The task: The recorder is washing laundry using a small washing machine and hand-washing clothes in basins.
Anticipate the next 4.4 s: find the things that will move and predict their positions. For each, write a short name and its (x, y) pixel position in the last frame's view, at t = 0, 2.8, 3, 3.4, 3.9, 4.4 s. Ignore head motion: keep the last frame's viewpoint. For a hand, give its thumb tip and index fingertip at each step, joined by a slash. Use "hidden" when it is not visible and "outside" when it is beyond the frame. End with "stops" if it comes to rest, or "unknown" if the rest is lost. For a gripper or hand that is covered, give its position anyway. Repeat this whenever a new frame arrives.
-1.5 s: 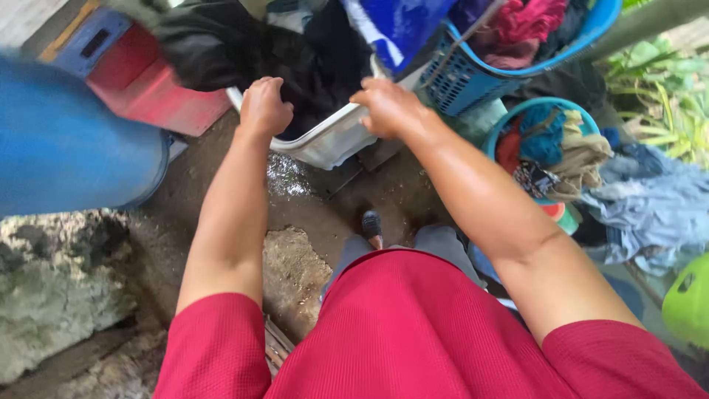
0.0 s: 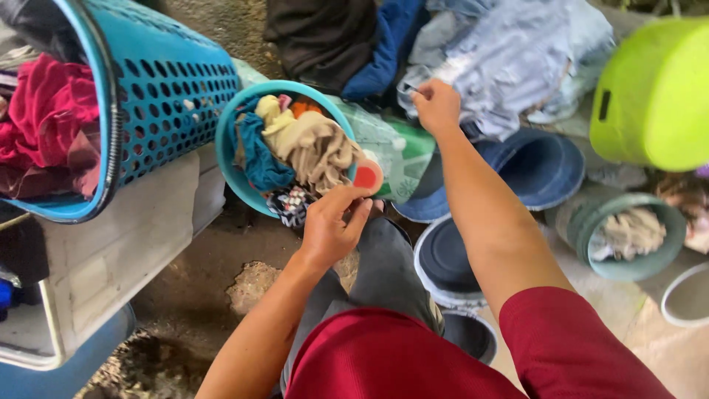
translucent blue washing machine lid: (6, 295) outside outside outside outside outside
left hand: (367, 201)/(366, 191) outside outside outside outside outside

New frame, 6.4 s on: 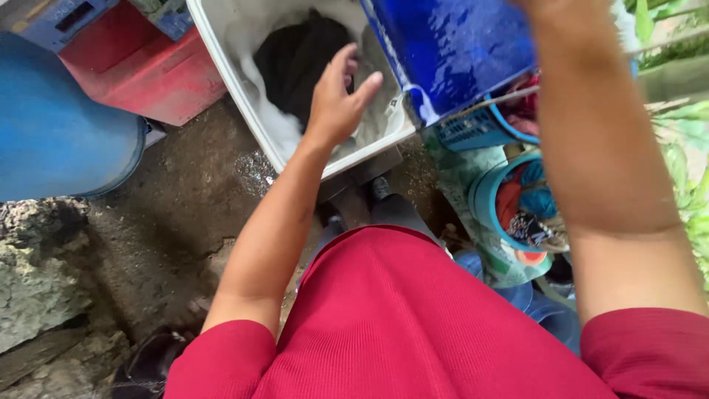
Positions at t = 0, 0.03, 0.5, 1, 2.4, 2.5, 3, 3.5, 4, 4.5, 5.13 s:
black, white and pink patterned cloth: (525, 228) (525, 228) (525, 228) (525, 228) (525, 228) (525, 228) (525, 228) (525, 228) (524, 239) (455, 364) outside
teal cloth: (537, 193) (537, 193) (537, 193) (537, 193) (537, 193) (537, 193) (537, 193) (535, 180) (514, 165) (538, 262) (467, 389)
left hand: (379, 79)/(354, 47) (378, 86)/(354, 56) (332, 141)/(326, 127) (341, 145)/(324, 134) (374, 148)/(372, 135) (426, 176)/(431, 162) (509, 229)/(518, 201) (549, 200)/(547, 161) (525, 178)/(539, 160) (565, 284)/(595, 289) outside

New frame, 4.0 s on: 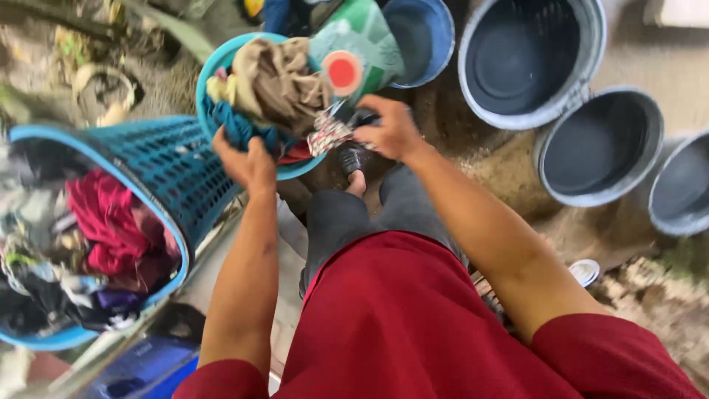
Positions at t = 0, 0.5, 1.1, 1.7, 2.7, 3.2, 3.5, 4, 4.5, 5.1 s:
black, white and pink patterned cloth: (331, 131) (510, 119) (574, 53) stops
teal cloth: (241, 125) (358, 100) (544, 95) (554, 33) stops
beige garment: (279, 83) (279, 83) (279, 83) (279, 83) (313, 72) (526, 53) (561, 55) (537, 60) stops
pale yellow cloth: (225, 89) (225, 89) hidden hidden (261, 81) (221, 89) (238, 89) (550, 50) (518, 30) (518, 30)
coral red garment: (295, 152) (295, 152) (295, 152) (295, 152) (295, 152) (295, 152) (295, 152) (295, 152) (295, 152) (265, 116)
left hand: (252, 140)/(222, 125) (377, 126)/(377, 87) (584, 113)/(602, 75) (492, 99)/(478, 70) (282, 125)/(241, 102) (288, 93)/(242, 73) (310, 88)/(286, 84) (566, 96)/(567, 49) (386, 132)/(369, 113) (275, 161)/(255, 151)
right hand: (360, 135)/(358, 115) (537, 114)/(535, 113) (592, 94)/(597, 79) (544, 56)/(541, 49) (338, 85)/(335, 74) (561, 65)/(580, 59) (610, 39)/(616, 40) (608, 58)/(605, 49) (465, 53)/(463, 32) (289, 146)/(273, 106)

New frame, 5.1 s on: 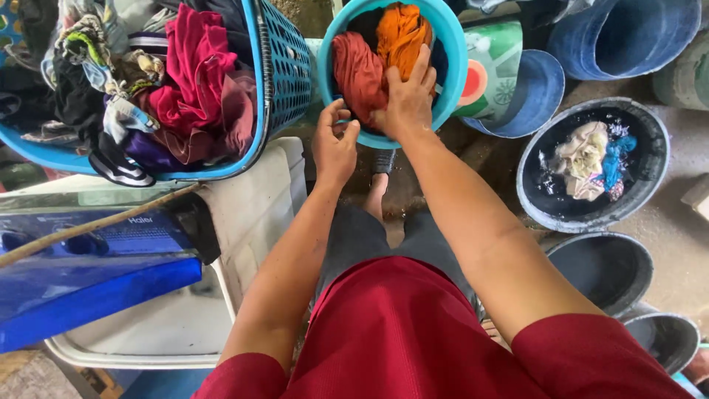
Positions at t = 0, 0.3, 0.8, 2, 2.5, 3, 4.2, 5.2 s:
coral red garment: (359, 75) (376, 81) (565, 137) (556, 156) stops
orange cloth: (403, 39) (414, 37) hidden (622, 165) (588, 155) stops
dark gray garment: hidden (376, 54) (376, 54) (376, 54) (376, 54) (389, 85) (440, 149) (670, 177)
left hand: (355, 122)/(341, 102) (368, 106)/(341, 86) (566, 167)/(573, 153) (557, 202)/(550, 174) (376, 129)/(359, 105) (360, 108)/(339, 80) (457, 203)/(470, 164) (592, 234)/(592, 202)
right hand: (372, 117)/(386, 73) (414, 100)/(429, 82) (659, 234)/(670, 233) (705, 189)/outside (395, 108)/(396, 66) (424, 90)/(423, 75) (478, 189)/(504, 124) outside

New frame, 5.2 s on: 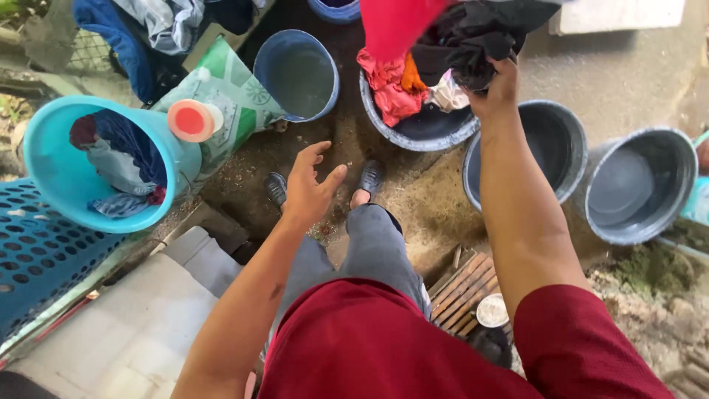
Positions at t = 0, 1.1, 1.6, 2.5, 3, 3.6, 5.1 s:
dark gray garment: (476, 39) (437, 49) stops
navy blue garment: (131, 142) (189, 109) (238, 126) (403, 51) stops
pale blue garment: (116, 168) (116, 168) (160, 152) (136, 170) (459, 77) (434, 46) (434, 46)
cream cloth with red print: hidden hidden hidden hidden (123, 168) (123, 168) (185, 139)
left hand: (343, 170)/(326, 143) (149, 200)/(127, 190) (182, 169)/(141, 158) (125, 199)/(98, 201) (386, 173)/(373, 114) (272, 178)/(256, 156) (151, 203)/(128, 193)
right hand: (495, 50)/(486, 34) (144, 181)/(114, 150) (160, 156)/(146, 144) (331, 125)/(334, 112) (439, 115)/(437, 77) (424, 60)/(432, 45) (122, 113)/(115, 131)

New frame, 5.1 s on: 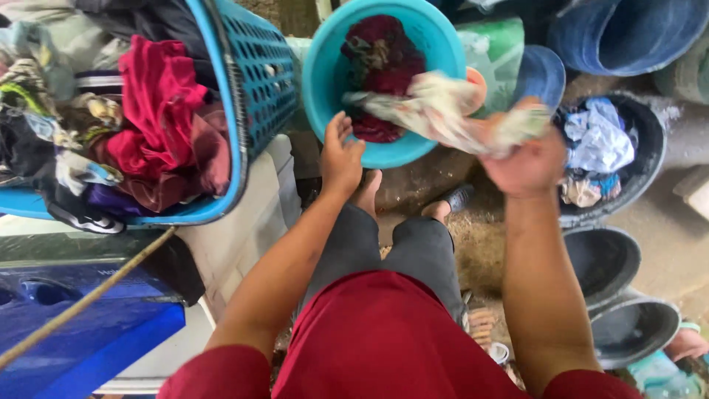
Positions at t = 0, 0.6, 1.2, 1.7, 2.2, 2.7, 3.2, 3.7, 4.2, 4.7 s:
cream cloth with red print: (449, 113) (519, 179) (594, 150) (583, 136) stops
gray-green bucket of pale laundry: (689, 69) (689, 69) (689, 69) (689, 69) (689, 69) (689, 69) (689, 69) (668, 75) (670, 111) outside
left hand: (361, 142)/(342, 114) (581, 219)/(583, 194) (616, 268)/(640, 229) (533, 237)/(533, 207) (609, 246)/(616, 221) (667, 219)/(664, 192) (616, 169)/(603, 157) outside/(699, 53) outside/(695, 75) outside
right hand: (545, 118)/(520, 127) (559, 245)/(588, 199) (664, 241)/(706, 218) (598, 258)/(609, 245) (642, 283)/(643, 276) outside (673, 197)/(663, 199) outside (697, 146)/(708, 145) outside

